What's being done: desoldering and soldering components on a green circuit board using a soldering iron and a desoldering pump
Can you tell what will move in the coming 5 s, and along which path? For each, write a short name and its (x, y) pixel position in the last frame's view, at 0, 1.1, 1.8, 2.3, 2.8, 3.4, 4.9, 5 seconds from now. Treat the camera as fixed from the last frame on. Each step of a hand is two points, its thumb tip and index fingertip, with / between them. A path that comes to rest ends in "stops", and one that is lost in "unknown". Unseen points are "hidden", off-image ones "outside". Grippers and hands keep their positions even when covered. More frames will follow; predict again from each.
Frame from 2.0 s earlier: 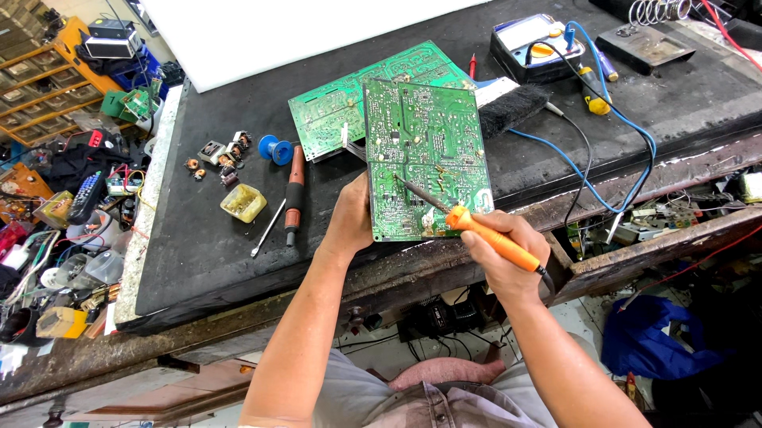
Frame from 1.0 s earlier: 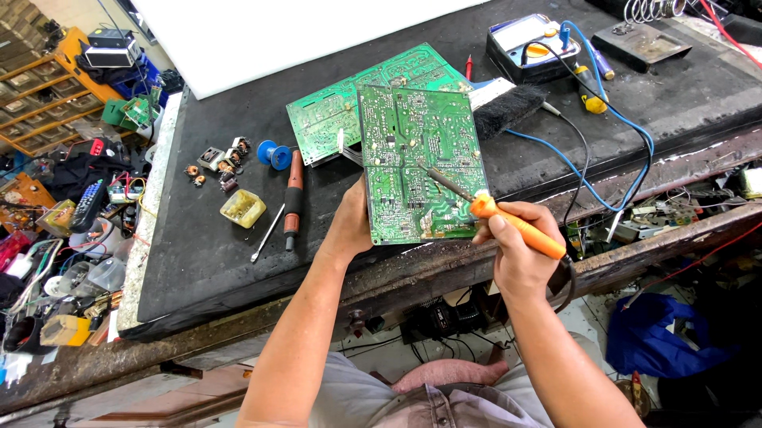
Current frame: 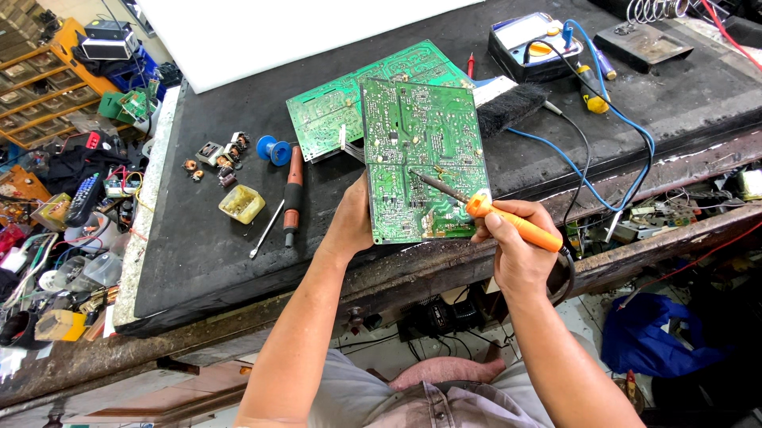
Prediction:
orange-handled soldering iron: (487, 210) (487, 211) (486, 212) (485, 211) (482, 212) (480, 211) (477, 198) (477, 199)
right hand: (489, 214)/(498, 204) (486, 219)/(496, 206) (484, 218)/(495, 206) (483, 221)/(493, 207) (480, 220)/(493, 206) (477, 221)/(490, 207) (483, 203)/(488, 192) (483, 203)/(489, 191)

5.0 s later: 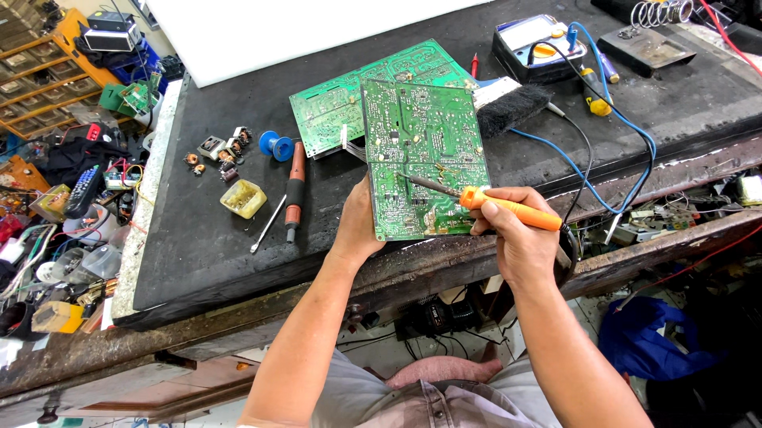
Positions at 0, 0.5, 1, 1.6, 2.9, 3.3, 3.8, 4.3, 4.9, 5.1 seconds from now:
orange-handled soldering iron: (480, 200) (477, 207) (474, 214) (477, 214) (486, 206) (485, 210) (467, 224) (462, 229) (480, 228) (484, 228)
left hand: (409, 190)/(409, 166) (407, 189)/(409, 164) (406, 188)/(407, 163) (405, 188)/(406, 161) (391, 173)/(405, 154) (392, 183)/(406, 167) (348, 144)/(392, 148) (350, 138)/(351, 138) (346, 142)/(348, 145) (341, 145)/(346, 144)
right hand: (486, 204)/(492, 192) (478, 213)/(487, 200) (470, 221)/(487, 205) (474, 223)/(489, 205) (490, 214)/(497, 201) (488, 219)/(496, 207) (472, 235)/(486, 218) (460, 237)/(476, 218) (479, 233)/(492, 219) (487, 235)/(496, 223)

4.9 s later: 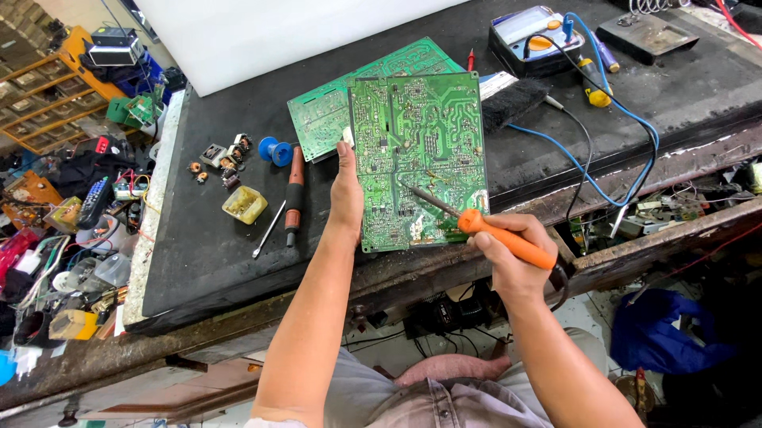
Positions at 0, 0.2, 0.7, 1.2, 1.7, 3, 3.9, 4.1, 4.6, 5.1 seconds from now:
orange-handled soldering iron: (479, 226) (482, 225) (462, 218) (464, 218) (459, 225) (468, 224) (465, 225) (460, 227) (462, 226) (467, 216)
left hand: (340, 145)/(345, 147) (336, 148)/(343, 147) (339, 150)/(350, 149) (341, 151)/(351, 150) (341, 150)/(352, 151) (352, 166)/(361, 162) (352, 165)/(360, 162) (353, 163)/(361, 160) (355, 158)/(362, 154) (355, 153)/(363, 150)
right hand: (478, 231)/(491, 216) (486, 233)/(495, 221) (461, 225)/(474, 209) (466, 225)/(477, 211) (462, 234)/(476, 216) (469, 231)/(480, 217) (465, 230)/(476, 217) (459, 232)/(470, 218) (457, 229)/(470, 213) (466, 222)/(477, 208)

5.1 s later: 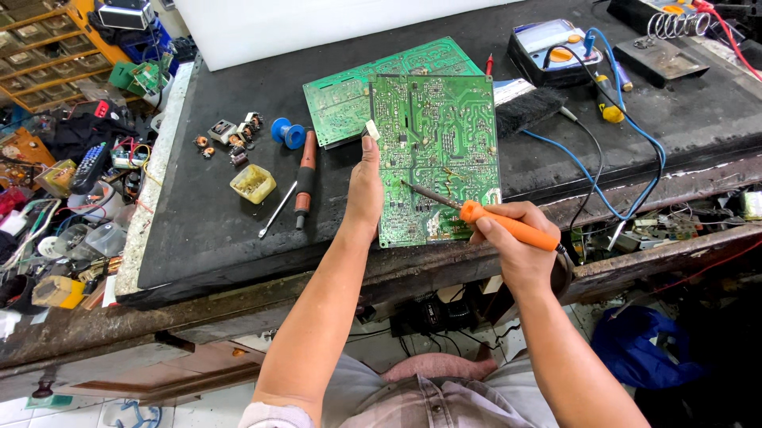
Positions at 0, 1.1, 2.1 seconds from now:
orange-handled soldering iron: (480, 215) (495, 202) (498, 201)
left hand: (375, 143)/(378, 141) (411, 190)/(403, 164) (400, 180)/(404, 150)
right hand: (478, 221)/(490, 208) (499, 202)/(502, 192) (503, 205)/(506, 196)

